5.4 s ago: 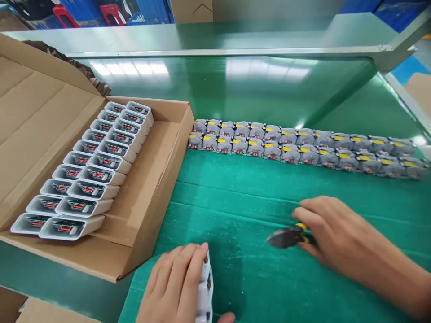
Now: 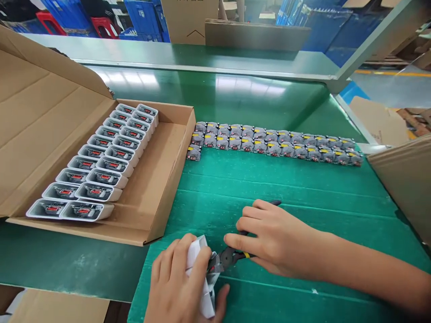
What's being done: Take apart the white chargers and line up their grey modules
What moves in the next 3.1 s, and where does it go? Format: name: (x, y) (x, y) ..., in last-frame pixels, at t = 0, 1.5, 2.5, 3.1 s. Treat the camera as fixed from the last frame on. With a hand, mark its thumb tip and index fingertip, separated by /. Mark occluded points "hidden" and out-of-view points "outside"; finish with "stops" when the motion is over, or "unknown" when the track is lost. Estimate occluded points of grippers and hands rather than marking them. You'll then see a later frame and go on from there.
black and yellow pliers: (232, 257) (312, 198) (211, 155) (227, 222)
bunch of white chargers: (201, 276) (231, 272) (232, 275) (195, 278)
grey module with yellow tape: (213, 263) (289, 195) (204, 154) (207, 156)
left hand: (217, 278)/(209, 249) (245, 286)/(238, 265) (251, 297)/(237, 266) (226, 303)/(201, 261)
right hand: (244, 248)/(233, 243) (318, 206)/(307, 193) (206, 161)/(209, 151) (234, 225)/(226, 217)

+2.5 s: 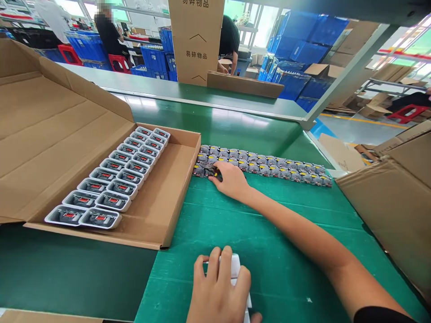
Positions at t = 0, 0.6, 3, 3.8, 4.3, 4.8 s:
black and yellow pliers: (215, 172) (232, 229) (231, 172) (230, 175) (234, 181) (239, 187)
bunch of white chargers: (237, 285) (204, 286) (205, 270) hidden hidden hidden
left hand: (256, 310)/(241, 274) (233, 313)/(210, 268) (212, 279)/(214, 256) unknown
right hand: (211, 177)/(214, 169) (238, 232)/(232, 225) (224, 177)/(230, 174) (227, 182)/(231, 176) unknown

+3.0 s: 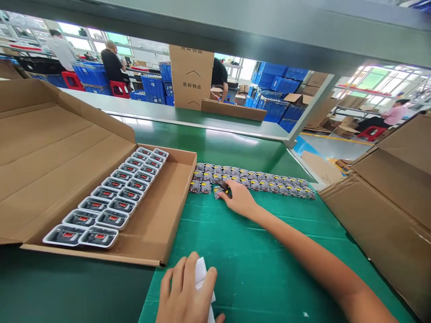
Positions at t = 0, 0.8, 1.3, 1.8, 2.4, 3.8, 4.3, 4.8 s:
black and yellow pliers: (226, 188) (225, 190) (229, 196) (234, 202) (232, 201) (232, 200) (234, 202) (235, 205)
bunch of white chargers: (152, 165) (152, 165) (152, 165) (152, 165) (152, 165) (167, 168) (174, 173) (232, 237)

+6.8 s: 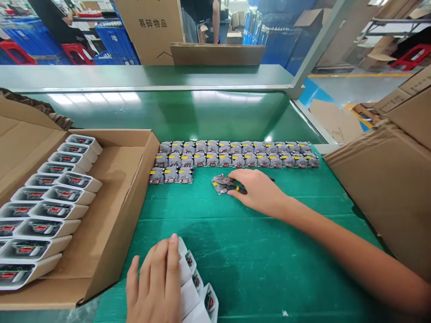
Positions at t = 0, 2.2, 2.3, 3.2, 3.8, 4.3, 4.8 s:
black and yellow pliers: (234, 186) (247, 185) (239, 186) (210, 237) (195, 266) (230, 268) (230, 267)
bunch of white chargers: (191, 285) hidden (171, 282) (174, 287) (170, 290) (192, 292) (192, 289)
grey module with yellow tape: (221, 184) (200, 174) stops
grey module with yellow tape: hidden (234, 187) (226, 185) (213, 175) stops
grey module with yellow tape: hidden hidden hidden hidden (181, 278) (208, 287) (210, 284)
right hand: (230, 190)/(230, 181) (244, 191)/(242, 187) (234, 193)/(231, 187) (215, 236)/(215, 233) (201, 260)/(202, 257) (236, 266)/(227, 255) (236, 265)/(225, 256)

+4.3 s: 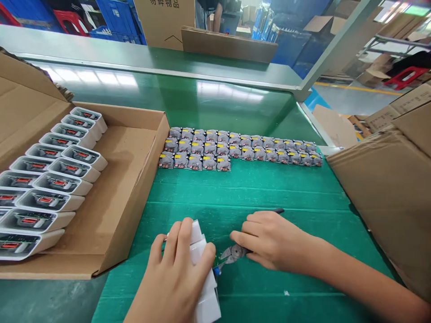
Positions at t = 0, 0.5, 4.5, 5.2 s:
black and yellow pliers: (238, 251) (238, 251) (240, 165) (239, 164)
grey module with yellow tape: (217, 267) (222, 263) (235, 165) (234, 163)
right hand: (244, 250)/(235, 240) (244, 249)/(234, 240) (236, 172)/(238, 165) (235, 171)/(235, 165)

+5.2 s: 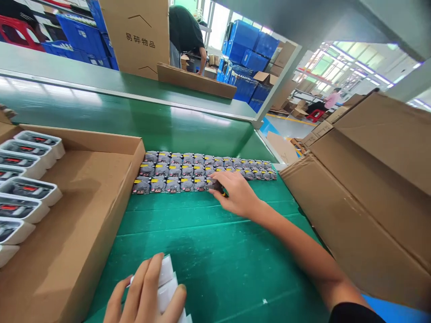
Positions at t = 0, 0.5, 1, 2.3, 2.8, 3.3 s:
black and yellow pliers: (217, 186) (198, 234) (214, 295) (231, 278) (237, 281) (217, 284)
bunch of white chargers: hidden (169, 316) (171, 310) hidden (177, 298) (176, 298)
right hand: (213, 192)/(214, 187) (208, 244)/(200, 226) (224, 292)/(213, 282) (244, 267)/(239, 258) (239, 263)/(232, 263) (223, 271)/(215, 269)

